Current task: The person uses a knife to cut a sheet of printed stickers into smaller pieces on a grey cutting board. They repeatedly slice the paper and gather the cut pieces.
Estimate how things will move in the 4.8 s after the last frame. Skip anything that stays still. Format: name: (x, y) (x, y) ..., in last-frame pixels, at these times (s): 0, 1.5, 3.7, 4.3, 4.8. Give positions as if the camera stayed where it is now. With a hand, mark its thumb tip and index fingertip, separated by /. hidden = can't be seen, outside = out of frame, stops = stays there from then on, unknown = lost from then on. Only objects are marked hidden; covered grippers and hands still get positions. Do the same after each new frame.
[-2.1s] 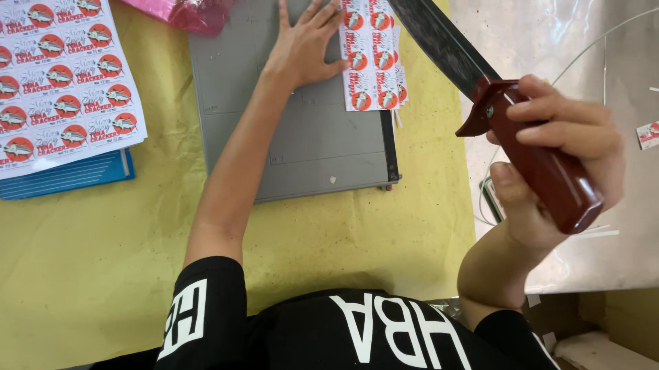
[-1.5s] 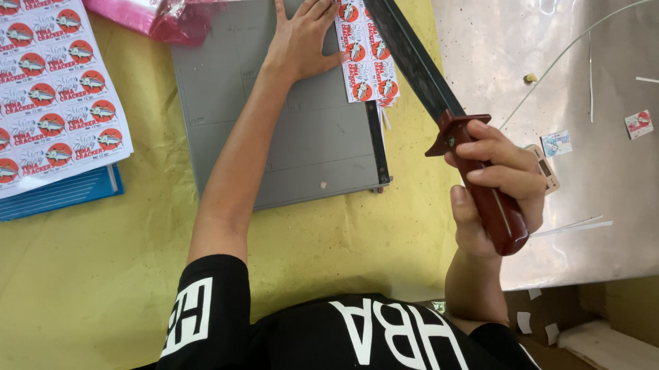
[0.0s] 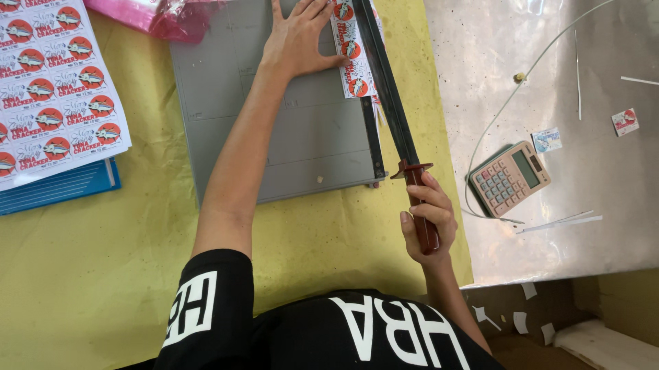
paper cutter blade with dark red handle: (399, 128) (423, 109) (414, 122) (393, 140) (435, 73)
narrow strip of red and white stickers: (351, 50) (327, 41) hidden hidden (362, 29)
left hand: (347, 66)/(328, 0) (337, 41)/(325, 15) unknown
right hand: (404, 210)/(415, 210) (474, 210)/(474, 198) (438, 219)/(443, 219) (397, 230)/(406, 233) (513, 141)/(526, 138)

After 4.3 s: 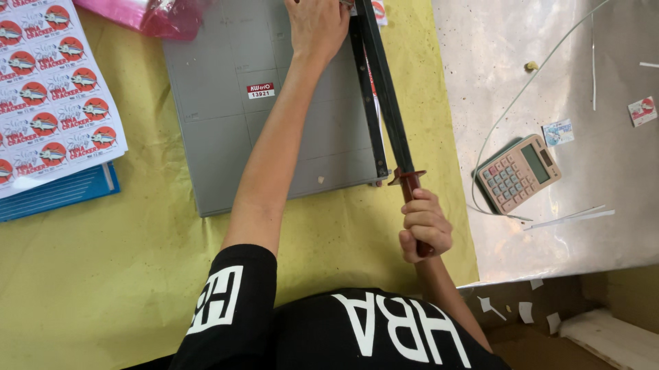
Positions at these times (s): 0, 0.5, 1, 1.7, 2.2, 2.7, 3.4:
paper cutter blade with dark red handle: (396, 136) (438, 68) (449, 80) (441, 91) (447, 89) (436, 85) (438, 74)
full sheet of tuna cracker stickers: (51, 95) (51, 95) outside outside (262, 123) (303, 110) (275, 39)
right hand: (402, 227)/(411, 230) (522, 138)/(534, 134) (543, 171)/(535, 169) (528, 177)/(530, 173) (536, 178)/(536, 174) (501, 164)/(505, 162) (497, 170)/(504, 167)

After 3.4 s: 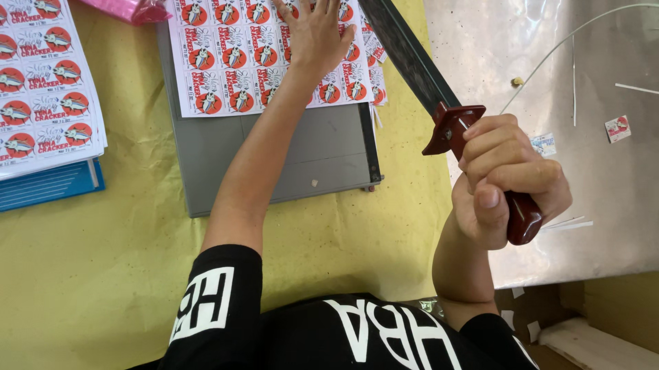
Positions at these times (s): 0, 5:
paper cutter blade with dark red handle: (432, 92) (395, 140)
right hand: (487, 186)/(492, 182) (401, 225)/(409, 230)

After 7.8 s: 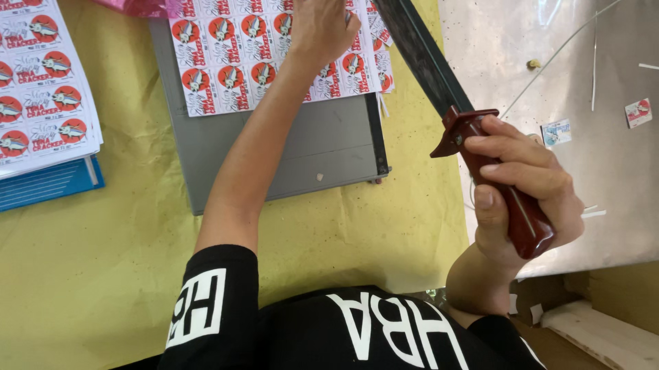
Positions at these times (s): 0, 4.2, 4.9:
paper cutter blade with dark red handle: (446, 95) (430, 111) (405, 126)
right hand: (482, 183)/(500, 164) (447, 184)/(460, 183) (417, 204)/(424, 203)

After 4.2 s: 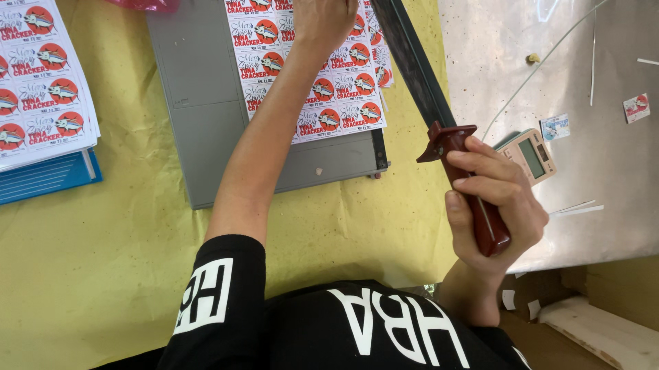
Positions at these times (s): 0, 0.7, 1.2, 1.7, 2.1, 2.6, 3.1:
paper cutter blade with dark red handle: (435, 108) (408, 123) (401, 127) (396, 129) (399, 133) (426, 103) (455, 60)
full sheet of tuna cracker stickers: hidden hidden hidden (305, 53) (309, 57) (306, 57) (349, 64)
right hand: (451, 182)/(464, 180) (419, 201)/(426, 201) (410, 204)/(417, 204) (400, 204)/(406, 203) (400, 208)/(409, 208) (452, 218)/(480, 180) (518, 139)/(534, 119)

